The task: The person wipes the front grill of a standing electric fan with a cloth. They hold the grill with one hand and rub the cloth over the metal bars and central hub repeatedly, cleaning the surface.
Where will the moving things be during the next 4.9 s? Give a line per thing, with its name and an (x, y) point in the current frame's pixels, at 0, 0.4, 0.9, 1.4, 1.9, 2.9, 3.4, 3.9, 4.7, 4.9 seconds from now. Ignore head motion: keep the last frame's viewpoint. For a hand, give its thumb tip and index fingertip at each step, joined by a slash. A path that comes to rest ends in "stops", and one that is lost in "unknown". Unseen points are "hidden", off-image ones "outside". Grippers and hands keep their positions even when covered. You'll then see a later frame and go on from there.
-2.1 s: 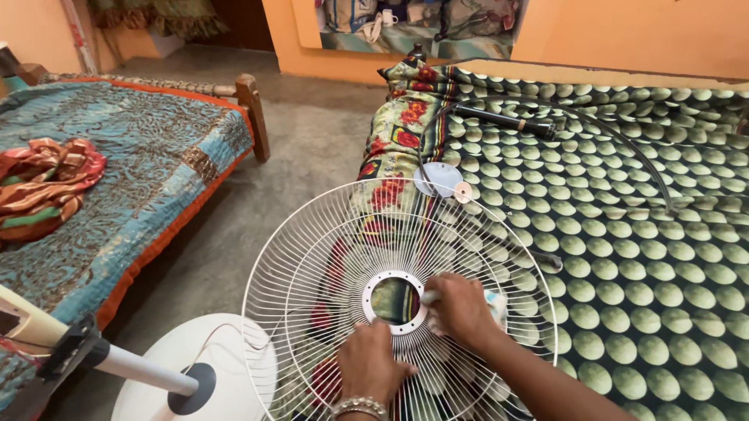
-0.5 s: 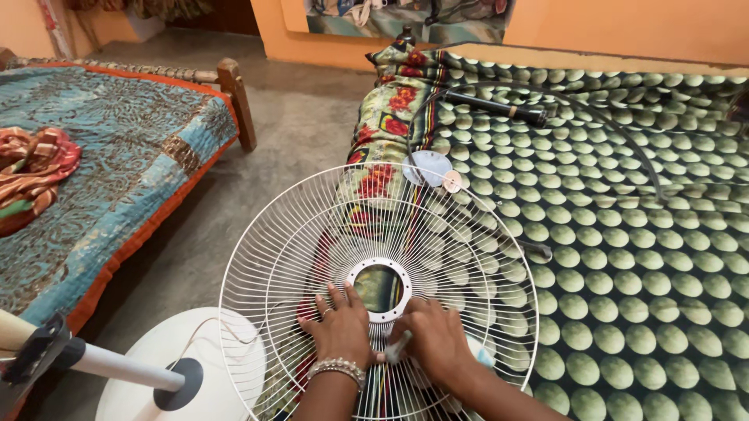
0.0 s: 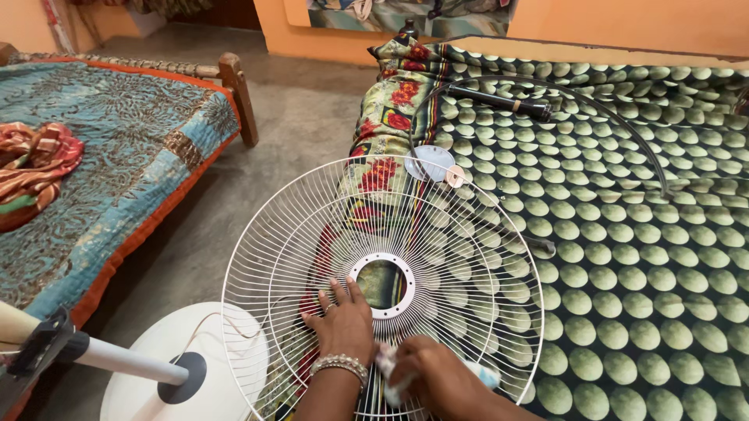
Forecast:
white wire fan grill: (382, 285) (382, 282) (380, 287) (378, 280) (387, 286) (380, 239) (457, 255) (453, 194) (424, 187) (420, 181)
pale crumpled cloth: (431, 372) (436, 350) (386, 376) (400, 363) (401, 354) (326, 264) (351, 209) (361, 135) (394, 152) (409, 163)
left hand: (386, 350)/(346, 278) (360, 323)/(345, 297) (316, 346)/(324, 316) (293, 343)/(312, 307) (250, 342)/(266, 283) (250, 125)/(236, 154) (357, 93)/(331, 117) (369, 53)/(354, 62) (402, 31)/(395, 41) (377, 9)/(374, 27)
right hand: (407, 383)/(393, 376) (394, 345)/(386, 338) (342, 381)/(337, 367) (341, 362)/(340, 354) (346, 331)/(345, 324) (317, 226)/(332, 213) (346, 239)/(351, 199) (348, 163)/(354, 122) (392, 180)/(396, 141) (411, 187)/(413, 157)

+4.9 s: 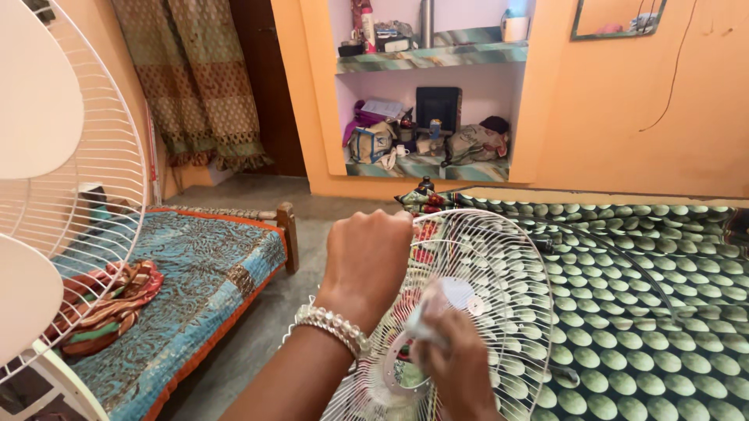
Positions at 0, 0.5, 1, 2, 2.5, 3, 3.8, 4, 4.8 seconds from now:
white wire fan grill: (433, 345) (436, 352) (434, 356) (434, 352) (431, 348) (435, 356) (461, 336) (465, 337) (461, 349)
pale crumpled cloth: (426, 316) (441, 319) (448, 310) (501, 296) (511, 303) (516, 345) (449, 262) (466, 275) (469, 301)
left hand: (400, 234)/(398, 242) (421, 237)/(411, 248) (417, 244)/(411, 247) (404, 246)/(403, 248) (393, 247)/(390, 251) (378, 260)/(371, 267) (407, 269)/(395, 269) (415, 275)/(411, 274) (405, 261)/(404, 262)
right hand: (428, 336)/(429, 311) (425, 341)/(432, 316) (441, 330)/(444, 305) (499, 291)/(511, 278) (520, 292)/(528, 276) (502, 338)/(543, 322) (445, 261)/(461, 236) (460, 278)/(485, 248) (488, 283)/(494, 255)

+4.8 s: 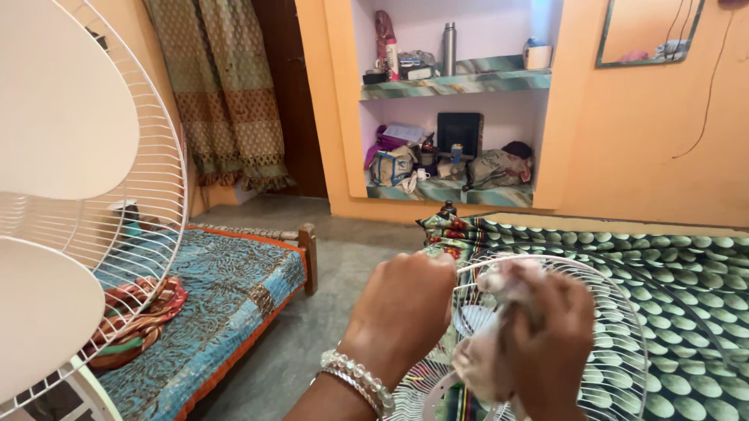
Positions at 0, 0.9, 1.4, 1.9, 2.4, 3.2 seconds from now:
white wire fan grill: (491, 380) (476, 386) (468, 387) (476, 385) stops
pale crumpled cloth: (497, 327) (487, 358) (488, 361) (560, 343) (557, 332) (546, 311)
left hand: (432, 286)/(431, 287) (418, 288)/(421, 289) (415, 292)/(418, 292) (423, 290)/(426, 291) (488, 267)/(438, 310) (490, 264)/(449, 304)
right hand: (517, 309)/(523, 281) (494, 362)/(501, 341) (492, 378)/(500, 351) (555, 338)/(576, 316) (585, 294)/(597, 290) (564, 280)/(574, 275)

